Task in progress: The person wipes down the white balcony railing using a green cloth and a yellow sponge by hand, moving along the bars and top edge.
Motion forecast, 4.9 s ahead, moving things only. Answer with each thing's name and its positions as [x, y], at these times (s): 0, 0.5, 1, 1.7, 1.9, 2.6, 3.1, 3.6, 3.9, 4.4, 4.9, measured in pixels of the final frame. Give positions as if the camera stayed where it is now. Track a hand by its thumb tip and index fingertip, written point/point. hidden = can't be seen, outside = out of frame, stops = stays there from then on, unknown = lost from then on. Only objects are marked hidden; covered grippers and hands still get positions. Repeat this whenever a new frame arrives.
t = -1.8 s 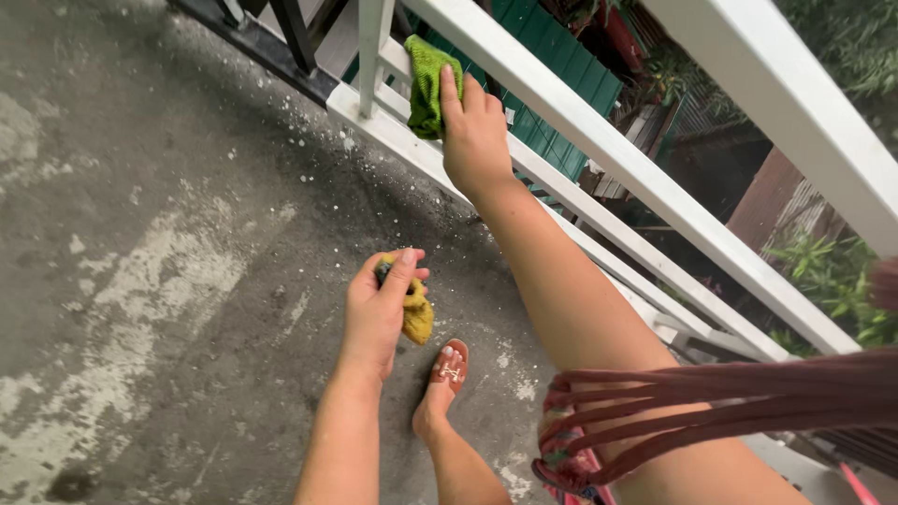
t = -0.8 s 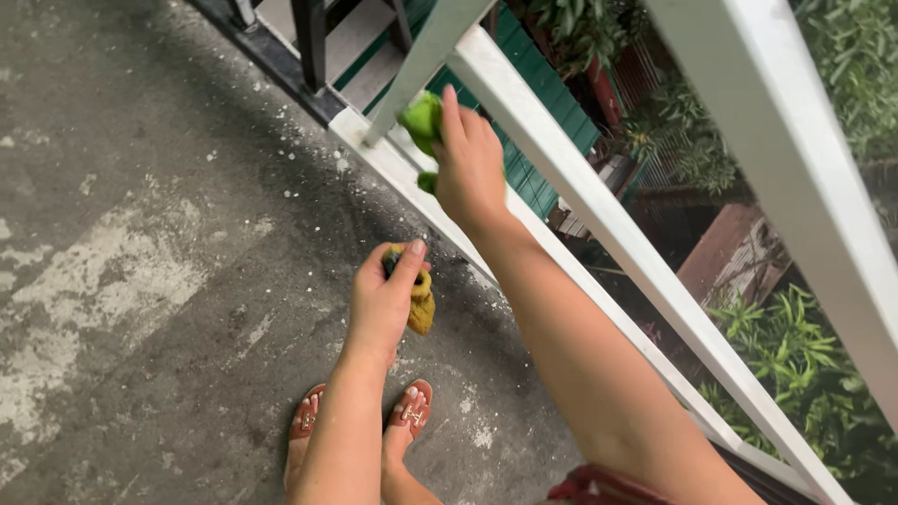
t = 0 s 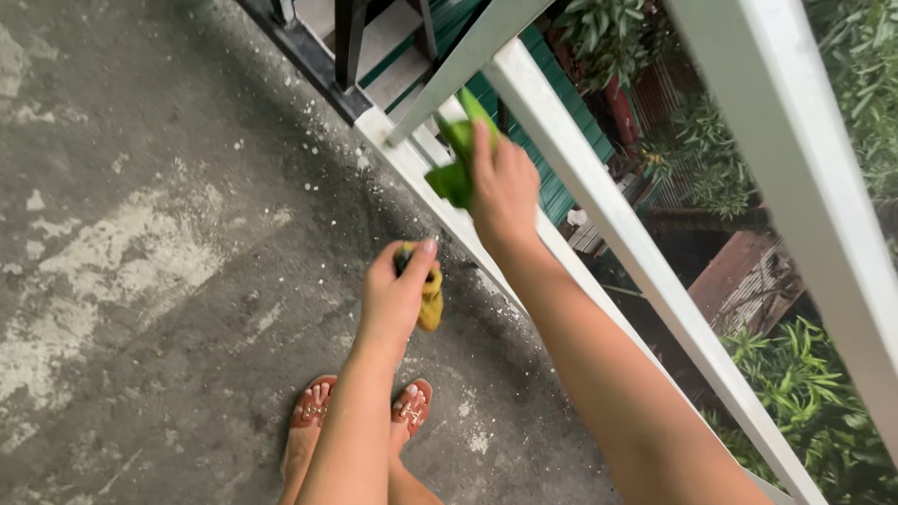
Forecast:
green cloth: [460, 151] [620, 280] [555, 218] [639, 271] [682, 333] [671, 316] [726, 418] [771, 480] outside [736, 438] [729, 425]
yellow sponge: [427, 289] [459, 312] [523, 330] [581, 343] [585, 359] [673, 315] [657, 324] [654, 326] stops
left hand: [429, 241]/[430, 260] [471, 269]/[469, 283] [552, 307]/[530, 314] [608, 325]/[584, 330] [620, 331]/[603, 330] [679, 330]/[676, 306] [659, 324]/[683, 305] [645, 328]/[682, 302] stops
right hand: [485, 171]/[481, 119] [614, 289]/[632, 264] [577, 253]/[587, 206] [635, 273]/[640, 238] [700, 344]/[707, 325] [667, 324]/[685, 294] [718, 435]/[747, 408] outside outside [736, 433]/[741, 425] [729, 419]/[733, 414]

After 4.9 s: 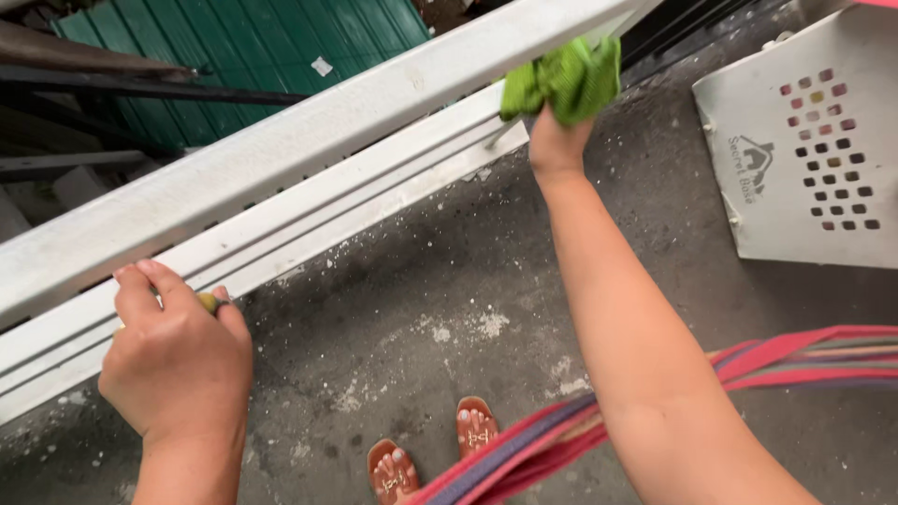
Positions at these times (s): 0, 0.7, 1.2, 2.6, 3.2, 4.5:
green cloth: [565, 80] [534, 134] [524, 141] [487, 145] [482, 144] [356, 208]
yellow sponge: [209, 302] [189, 320] [187, 312] [251, 297] [233, 299] [246, 293]
left hand: [219, 302]/[150, 269] [196, 300]/[156, 275] [212, 285]/[182, 263] [247, 264]/[215, 256] [226, 265]/[192, 257] [231, 264]/[204, 254]
right hand: [552, 81]/[556, 62] [539, 134]/[537, 119] [501, 149]/[500, 142] [456, 171]/[452, 136] [455, 172]/[453, 159] [338, 238]/[319, 231]

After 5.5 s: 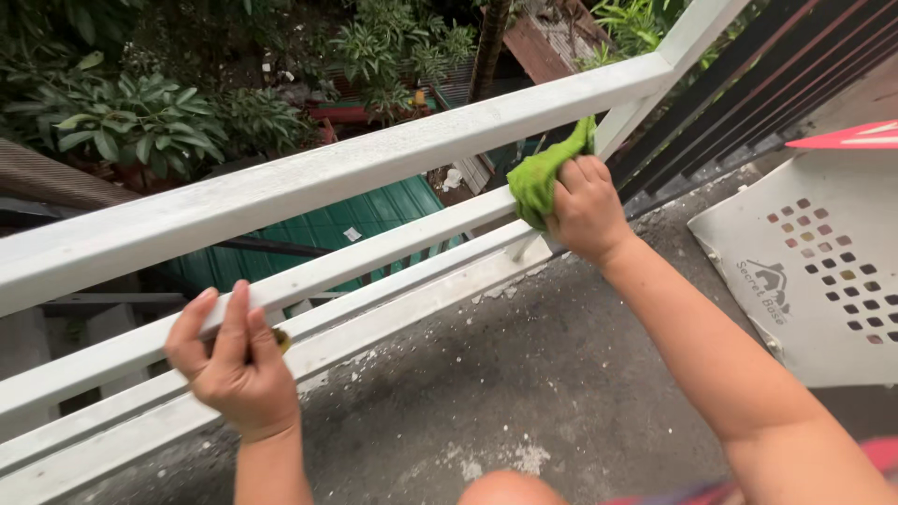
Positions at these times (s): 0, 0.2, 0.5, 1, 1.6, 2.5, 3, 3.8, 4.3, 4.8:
green cloth: [544, 175] [484, 207] [253, 285] [432, 229] outside outside outside [111, 366] [35, 426] [6, 429]
yellow sponge: [279, 341] [288, 347] [265, 354] [106, 474] [68, 381] [92, 425] [104, 446] [164, 458] [159, 468] [188, 434]
left hand: [260, 306]/[247, 291] [268, 307]/[255, 289] [234, 320]/[220, 299] [35, 447]/[19, 427] [60, 355]/outside [14, 390]/outside [8, 463]/outside [84, 465]/[84, 455] [79, 484]/[81, 474] [105, 444]/[109, 433]
right hand: [535, 204]/[540, 189] [469, 245]/[470, 237] [271, 317]/[271, 294] [432, 246]/[433, 219] outside [43, 366]/outside outside [84, 406]/[27, 407] [16, 427]/outside outside

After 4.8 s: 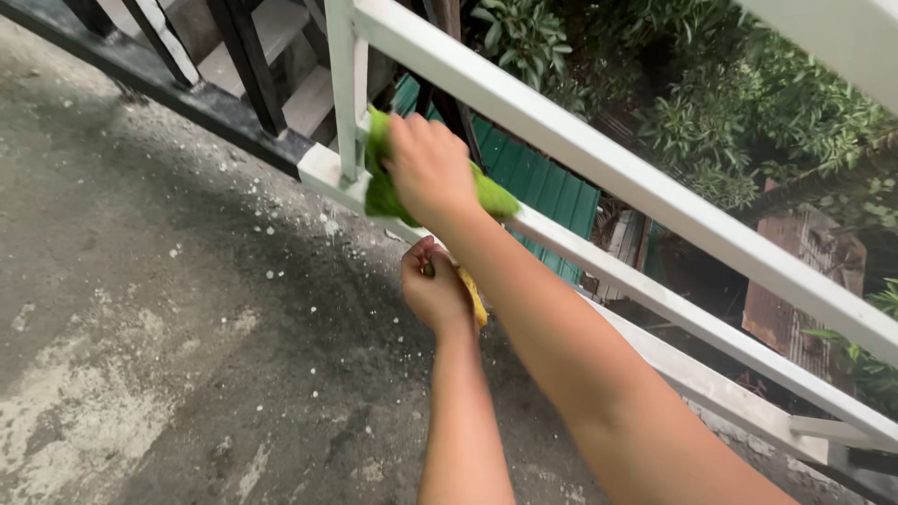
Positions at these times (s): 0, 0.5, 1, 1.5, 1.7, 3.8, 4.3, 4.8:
green cloth: [414, 180] [519, 224] [669, 329] [583, 273] [572, 251] [620, 337] [628, 345] [639, 361]
yellow sponge: [471, 295] [441, 282] [495, 286] [516, 285] [542, 296] hidden [574, 189] [576, 191]
left hand: [432, 246]/[432, 239] [411, 240]/[407, 234] [469, 236]/[469, 233] [503, 227]/[487, 229] [509, 236]/[507, 244] unknown
right hand: [386, 164]/[397, 135] [462, 195]/[469, 190] [674, 319]/[685, 290] [552, 252]/[560, 235] [557, 263]/[571, 229] [644, 352]/[638, 329] [622, 342]/[631, 307] [698, 371]/[686, 331]

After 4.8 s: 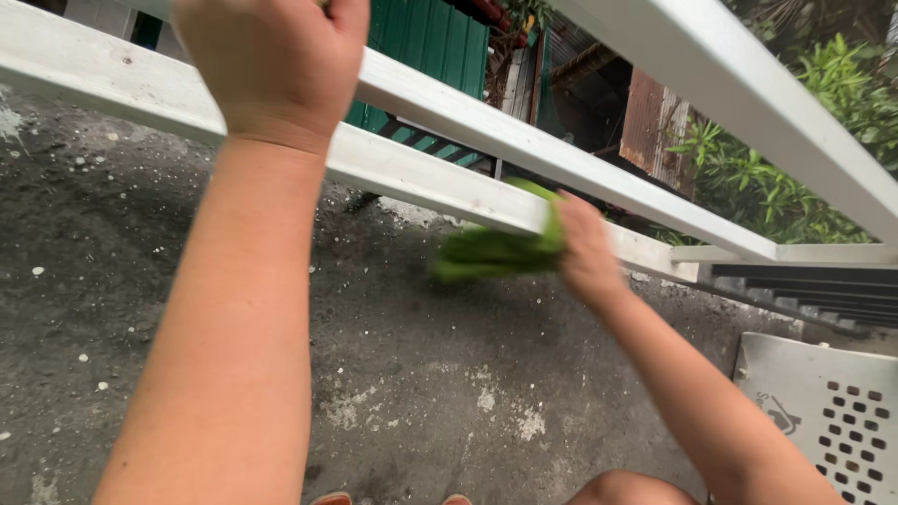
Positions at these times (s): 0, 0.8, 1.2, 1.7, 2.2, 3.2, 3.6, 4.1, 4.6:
green cloth: [508, 241] [479, 221] [480, 225] [414, 206] [631, 264] [604, 266] [407, 184] [602, 274] [603, 262]
yellow sponge: [337, 5] [339, 11] [340, 23] [340, 25] [318, 9] [314, 12] [326, 16] [306, 20] [298, 17]
left hand: outside/[314, 28] outside outside outside/[326, 9] outside/[311, 5] outside/[306, 8] outside/[312, 25] outside/[286, 39] [262, 4]/[262, 47]
right hand: [567, 240]/[552, 199] [492, 226]/[478, 207] [499, 231]/[485, 214] [422, 219]/[408, 158] [626, 272]/[637, 238] [632, 284]/[633, 243] [425, 208]/[389, 148] [652, 270]/[659, 230] [661, 254]/[637, 235]

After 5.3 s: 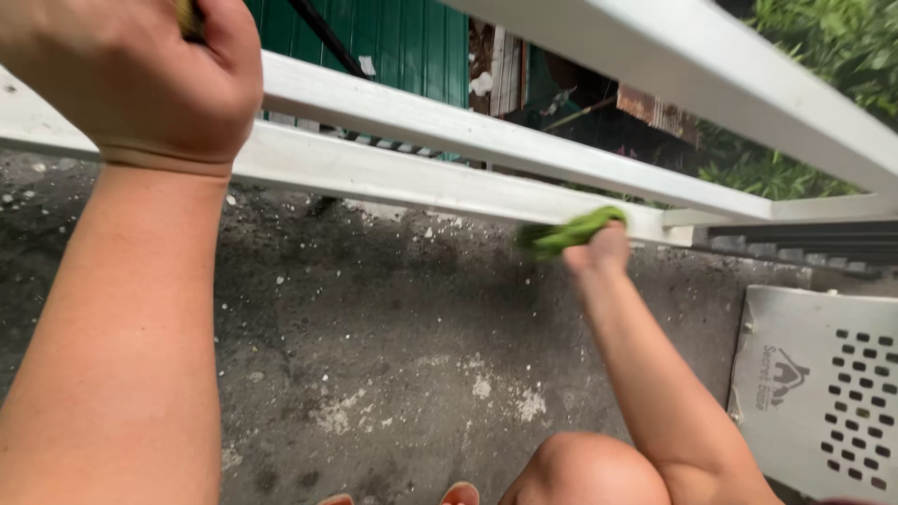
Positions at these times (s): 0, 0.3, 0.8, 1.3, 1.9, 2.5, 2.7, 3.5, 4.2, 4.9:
green cloth: [572, 233] [445, 213] [579, 221] [475, 197] [476, 193] [416, 225] [429, 220] [240, 135] [235, 136] [240, 142]
yellow sponge: [187, 17] [196, 7] [206, 47] [211, 27] [198, 9] [439, 302] [477, 266] [580, 202] [643, 216] [633, 210]
left hand: outside/[183, 48] outside/[189, 30] outside outside/[189, 15] outside/[195, 14] [416, 221]/[409, 212] [421, 214]/[410, 194] [351, 146]/[293, 118] [353, 151]/[292, 123] [359, 153]/[294, 114]
right hand: [617, 210]/[602, 202] [515, 199]/[483, 189] [559, 250]/[575, 189] [465, 217]/[445, 191] [440, 222]/[434, 165] [435, 339]/[441, 287] [485, 288]/[476, 247] [578, 220]/[584, 208] [629, 233]/[622, 218] [629, 228]/[632, 206]

